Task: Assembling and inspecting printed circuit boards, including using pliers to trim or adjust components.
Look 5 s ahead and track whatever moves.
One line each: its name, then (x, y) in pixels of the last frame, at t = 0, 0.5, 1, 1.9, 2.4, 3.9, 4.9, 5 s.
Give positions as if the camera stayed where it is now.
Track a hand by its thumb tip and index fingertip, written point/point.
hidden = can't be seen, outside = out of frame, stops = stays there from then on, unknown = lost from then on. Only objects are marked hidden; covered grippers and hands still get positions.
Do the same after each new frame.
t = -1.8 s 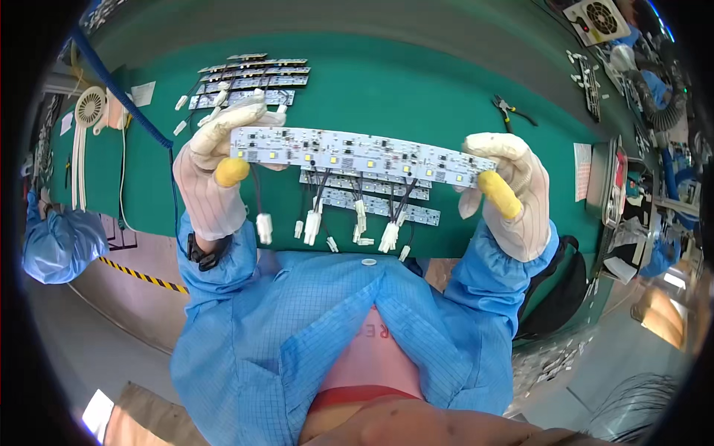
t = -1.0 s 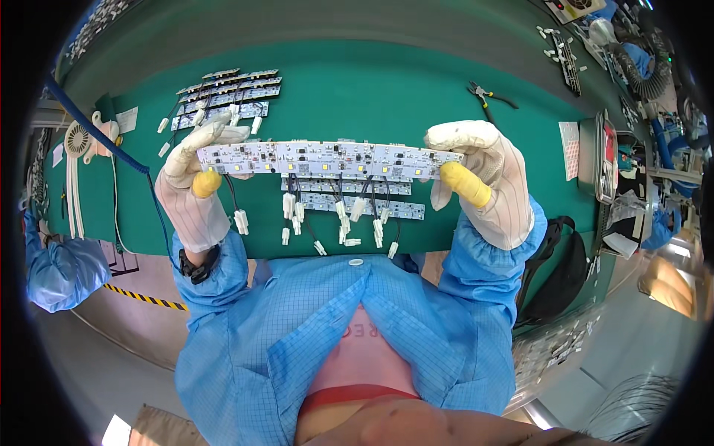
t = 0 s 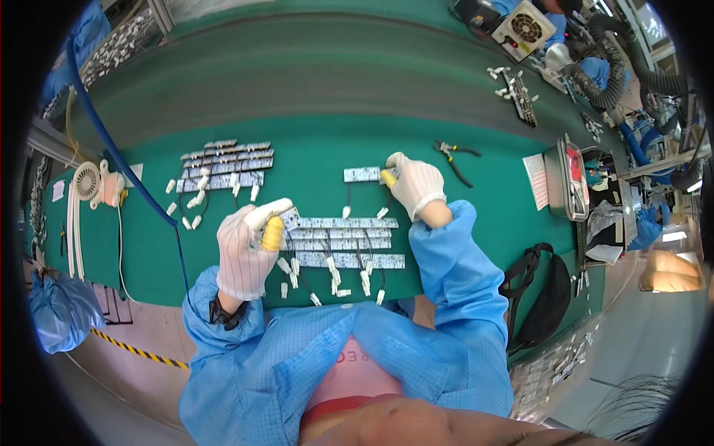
small white LED circuit board with wires: (289, 219) (275, 207) (279, 203) (313, 233) (343, 220) (335, 228) (336, 235) (336, 235)
small white LED circuit board with wires: (361, 175) (380, 175) (404, 176) stops
small white LED circuit board with wires: (390, 174) (347, 174) (611, 129) hidden hidden hidden hidden hidden
left hand: (278, 221)/(284, 204) (264, 206)/(273, 192) (277, 193)/(287, 184) (311, 231)/(294, 183) (340, 243)/(329, 206) (321, 245)/(312, 202) (321, 259)/(315, 209) (322, 261)/(315, 211)
right hand: (386, 176)/(395, 164) (353, 184)/(348, 171) (605, 151)/(613, 141) (328, 251)/(317, 190) (368, 216)/(357, 199) (369, 250)/(354, 201) (373, 254)/(357, 207) (373, 253)/(358, 208)

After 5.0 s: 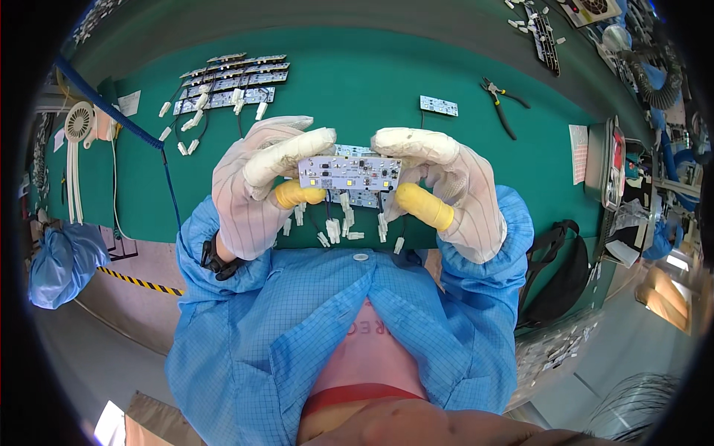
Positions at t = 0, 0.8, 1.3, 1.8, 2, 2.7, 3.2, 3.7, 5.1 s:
small white LED circuit board with wires: (350, 173) (356, 140) (224, 52) (216, 49) stops
small white LED circuit board with wires: (438, 106) (438, 106) (439, 107) (390, 157) (386, 166) (365, 160) (361, 162) (357, 162) (352, 171)
left hand: (328, 203)/(325, 136) (325, 141)/(340, 112) (205, 53)/(212, 42) (353, 192)/(353, 121) (359, 197)/(357, 135) (333, 196)/(326, 133) (330, 181)/(323, 128) (325, 200)/(319, 133) (324, 202)/(316, 133)
right hand: (396, 202)/(383, 138) (382, 154)/(378, 114) (442, 111)/(444, 89) (372, 174)/(389, 130) (367, 185)/(386, 134) (403, 180)/(403, 126) (394, 189)/(400, 128) (390, 191)/(393, 131) (389, 212)/(394, 144)

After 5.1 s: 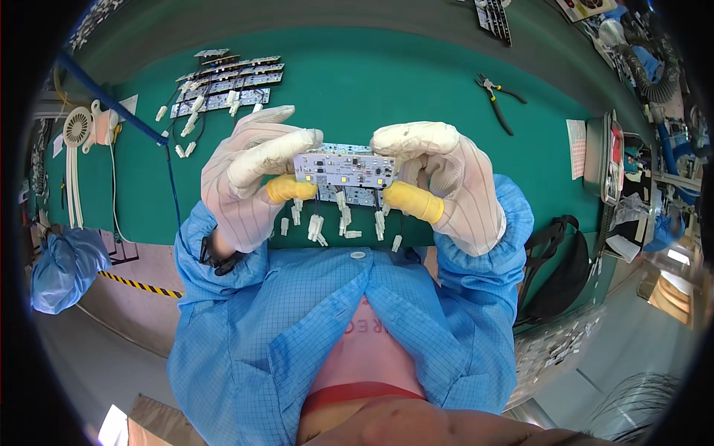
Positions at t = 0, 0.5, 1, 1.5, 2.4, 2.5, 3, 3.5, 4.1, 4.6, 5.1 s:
small white LED circuit board with wires: (344, 171) (343, 169) (345, 168) (268, 39) hidden hidden hidden hidden hidden hidden hidden
batch of wired circuit board strips: (228, 87) (228, 87) (228, 87) (228, 87) (184, 73) (185, 60) outside hidden hidden hidden hidden
left hand: (317, 201)/(308, 134) (316, 203)/(309, 136) (289, 180)/(301, 150) (240, 48)/(249, 34) (213, 98)/(199, 53) (212, 86)/(195, 45) (219, 15)/outside (266, 68)/(243, 40) (269, 65)/(250, 39) stops
right hand: (382, 210)/(385, 142) (379, 201)/(379, 138) (400, 149)/(382, 161) (383, 144)/(383, 105) (405, 167)/(409, 143) (406, 171)/(409, 148) (408, 168)/(410, 150) (411, 154)/(408, 137) (400, 142)/(396, 130) stops

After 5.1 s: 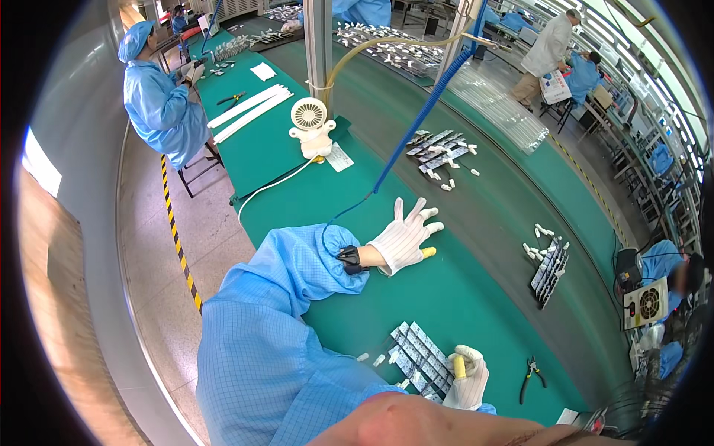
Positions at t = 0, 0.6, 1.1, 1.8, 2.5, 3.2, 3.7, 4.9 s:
right hand: (455, 357)/(458, 349) (454, 357)/(457, 349) (456, 356)/(457, 348) (455, 358)/(458, 351) (459, 366)/(461, 359) (463, 376)/(466, 370) (466, 381)/(469, 374) (470, 391)/(473, 384)

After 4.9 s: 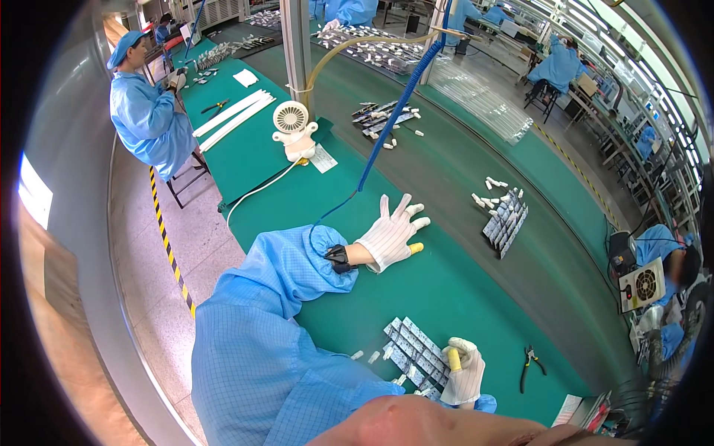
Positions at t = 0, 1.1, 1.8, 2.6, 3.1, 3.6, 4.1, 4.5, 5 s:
batch of wired circuit board strips: (504, 221) (510, 217) (507, 285) (492, 366) (485, 374) stops
long white LED circuit board strip: hidden hidden hidden (490, 334) (496, 326) (503, 327) (486, 338) (491, 339) (491, 348)
right hand: (449, 350)/(451, 343) (492, 218)/(515, 216) (527, 304)/(529, 274) (503, 351)/(513, 337) (518, 343)/(517, 343) (518, 348)/(518, 345) (500, 347)/(512, 341) (502, 353)/(512, 343) (498, 361)/(506, 352)

